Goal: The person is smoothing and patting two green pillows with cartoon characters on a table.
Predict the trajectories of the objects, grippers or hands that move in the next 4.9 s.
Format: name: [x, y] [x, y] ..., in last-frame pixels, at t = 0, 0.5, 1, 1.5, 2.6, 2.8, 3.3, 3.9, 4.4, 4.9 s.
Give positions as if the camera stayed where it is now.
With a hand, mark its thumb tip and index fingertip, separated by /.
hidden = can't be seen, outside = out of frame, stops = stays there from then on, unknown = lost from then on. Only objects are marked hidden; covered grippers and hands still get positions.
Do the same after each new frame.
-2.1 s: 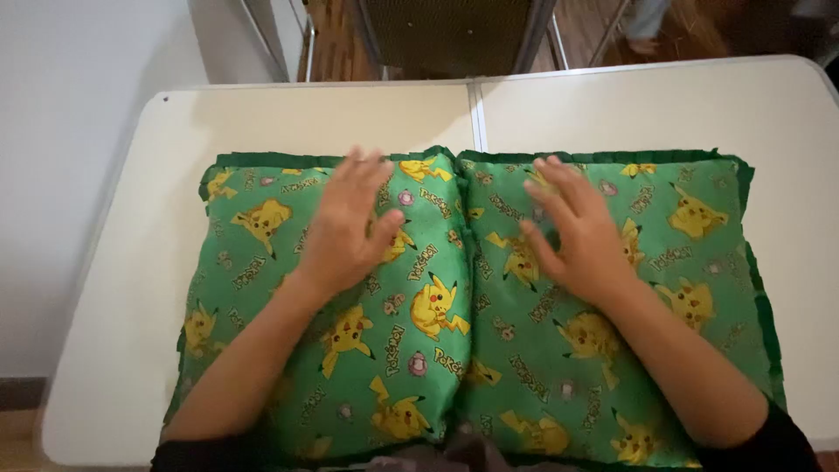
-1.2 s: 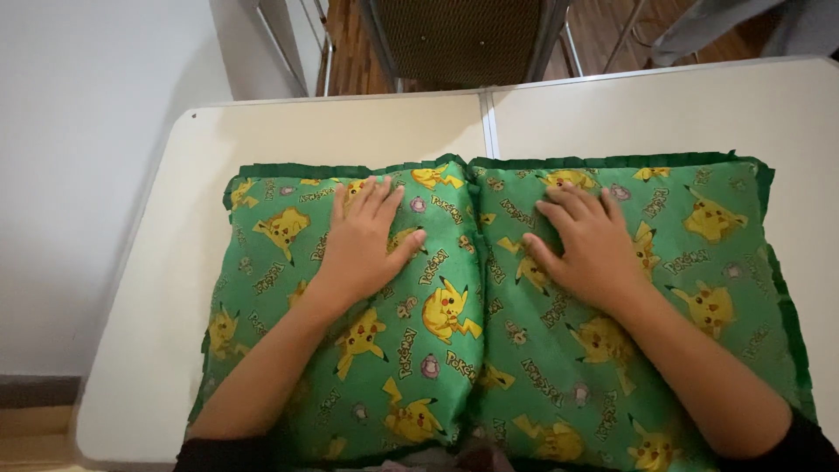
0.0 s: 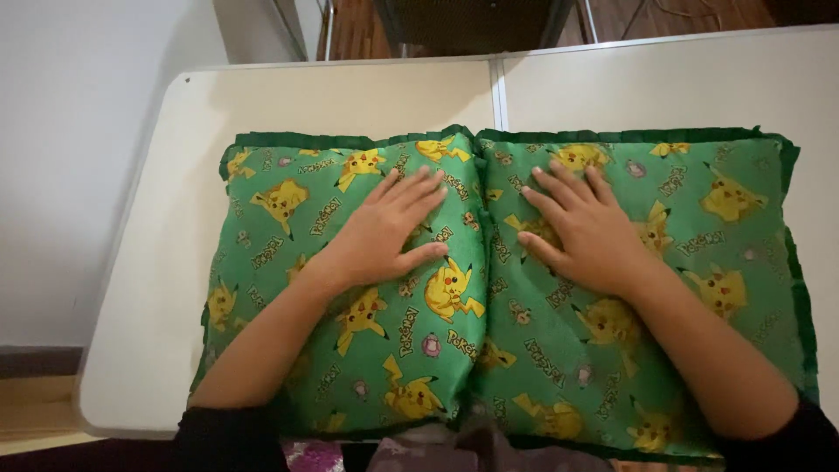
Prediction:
left hand: [445, 250]/[443, 188] [435, 228]/[421, 172] [396, 192]/[374, 157] [445, 250]/[452, 201] [406, 198]/[385, 159] [379, 187]/[373, 158] [452, 263]/[458, 211] [453, 262]/[452, 202] [433, 224]/[419, 175] [415, 199]/[385, 158]
right hand: [523, 240]/[527, 185] [529, 230]/[546, 180] [566, 200]/[586, 169] [522, 254]/[519, 202] [555, 211]/[580, 166] [595, 194]/[593, 164] [520, 263]/[513, 206] [519, 265]/[514, 211] [539, 229]/[555, 184] [554, 211]/[581, 162]

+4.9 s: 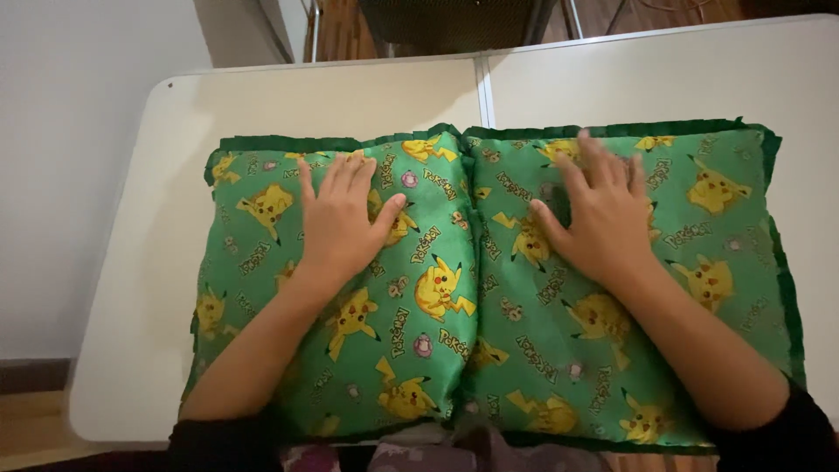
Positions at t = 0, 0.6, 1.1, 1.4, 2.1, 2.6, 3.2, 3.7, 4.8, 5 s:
left hand: [399, 199]/[368, 159] [434, 255]/[436, 203] [429, 235]/[415, 180] [410, 210]/[387, 163] [391, 186]/[366, 145] [442, 273]/[440, 210] [413, 220]/[389, 165] [381, 196]/[343, 156] [427, 237]/[406, 177] [419, 228]/[389, 168]
right hand: [538, 205]/[563, 154] [502, 272]/[493, 209] [513, 241]/[525, 181] [529, 220]/[550, 169] [543, 197]/[564, 140] [505, 270]/[498, 208] [522, 226]/[540, 174] [545, 206]/[572, 158] [521, 230]/[542, 176] [532, 222]/[560, 171]

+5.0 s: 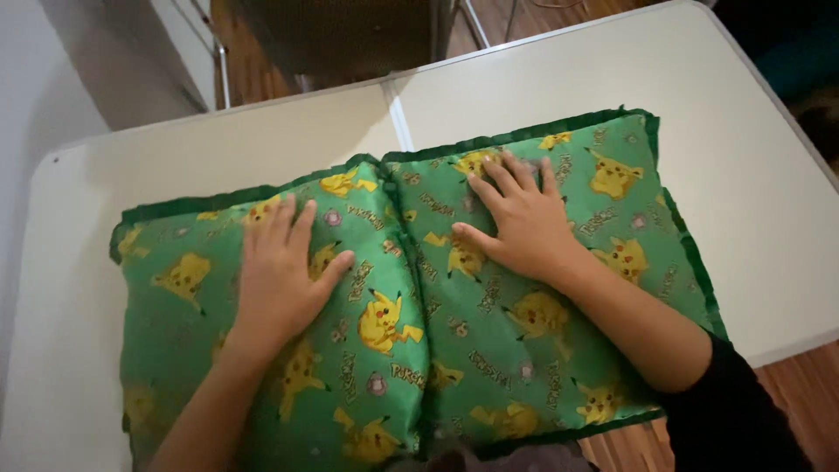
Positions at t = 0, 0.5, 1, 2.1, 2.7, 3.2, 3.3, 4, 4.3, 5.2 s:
left hand: [349, 256]/[308, 201] [319, 233]/[281, 197] [344, 245]/[295, 186] [333, 239]/[293, 196] [336, 238]/[303, 185] [374, 286]/[357, 222] [372, 280]/[352, 220] [335, 244]/[300, 199] [301, 229]/[267, 198] [376, 294]/[366, 235]
right hand: [459, 229]/[475, 176] [474, 212]/[481, 167] [468, 212]/[476, 167] [465, 213]/[480, 166] [470, 202]/[467, 165] [445, 256]/[436, 205] [447, 249]/[443, 198] [472, 202]/[493, 159] [489, 189]/[505, 151] [446, 257]/[437, 204]

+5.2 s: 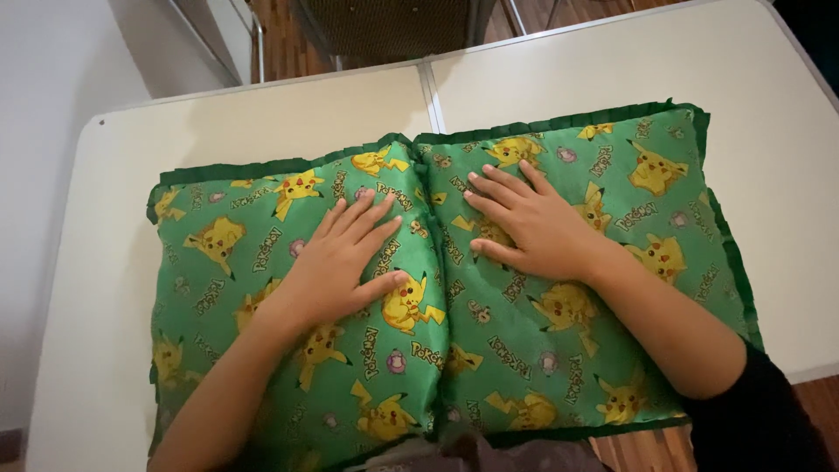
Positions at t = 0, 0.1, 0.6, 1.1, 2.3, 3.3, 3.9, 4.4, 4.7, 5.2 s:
left hand: [404, 278]/[397, 219] [405, 277]/[398, 219] [393, 251]/[371, 195] [365, 226]/[326, 179] [391, 253]/[374, 197] [314, 197]/[286, 162] [401, 280]/[397, 220] [395, 259]/[376, 202] [384, 245]/[356, 190] [367, 233]/[325, 179]
right hand: [476, 247]/[469, 193] [475, 247]/[468, 192] [478, 236]/[480, 183] [503, 198]/[520, 158] [479, 230]/[482, 179] [517, 177]/[555, 110] [475, 244]/[472, 189] [482, 224]/[494, 175] [495, 208]/[512, 164] [506, 194]/[535, 150]

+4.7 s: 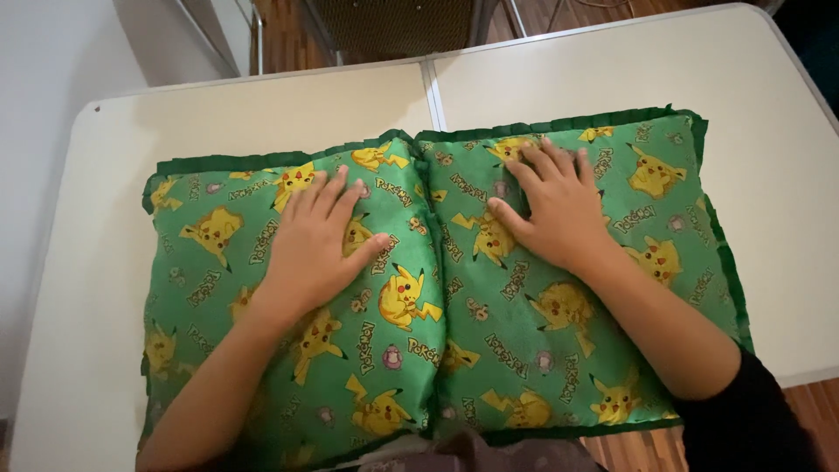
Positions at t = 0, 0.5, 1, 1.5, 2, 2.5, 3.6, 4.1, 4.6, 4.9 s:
left hand: [385, 239]/[357, 183] [368, 226]/[326, 172] [348, 210]/[313, 151] [407, 283]/[403, 223] [407, 281]/[405, 221] [409, 276]/[400, 215] [408, 277]/[399, 216] [408, 279]/[398, 217] [379, 236]/[351, 185] [363, 224]/[325, 175]
right hand: [495, 204]/[513, 161] [506, 190]/[536, 148] [514, 177]/[552, 119] [472, 239]/[473, 183] [473, 239]/[474, 182] [472, 240]/[473, 182] [472, 241]/[473, 183] [472, 241]/[473, 183] [474, 229]/[481, 178] [491, 206]/[508, 161]

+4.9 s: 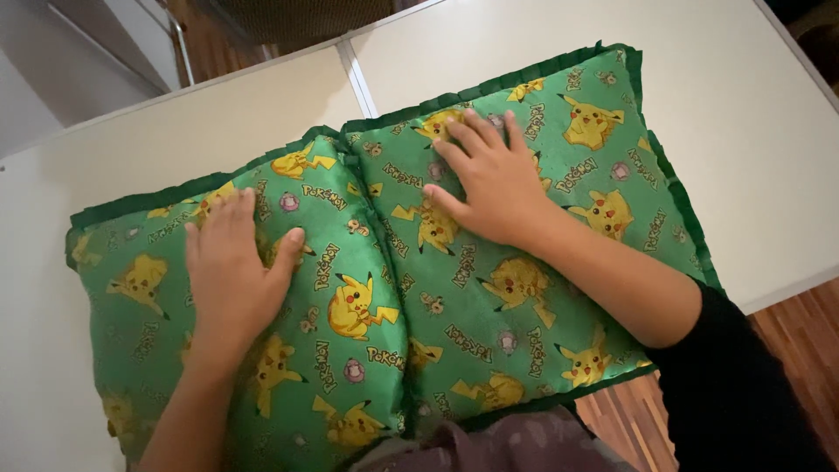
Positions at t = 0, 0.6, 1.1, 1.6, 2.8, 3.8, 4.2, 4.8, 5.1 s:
left hand: [297, 235]/[245, 190] [260, 225]/[222, 188] [331, 264]/[318, 210] [326, 255]/[292, 198] [218, 225]/[210, 197] [323, 258]/[296, 199] [297, 236]/[236, 190] [233, 212]/[189, 191] [198, 226]/[190, 188]
right hand: [430, 191]/[440, 139] [484, 154]/[469, 110] [420, 237]/[402, 184] [420, 217]/[419, 165] [465, 160]/[460, 129] [419, 230]/[406, 175] [427, 205]/[432, 150] [482, 154]/[475, 118] [500, 146]/[481, 108]

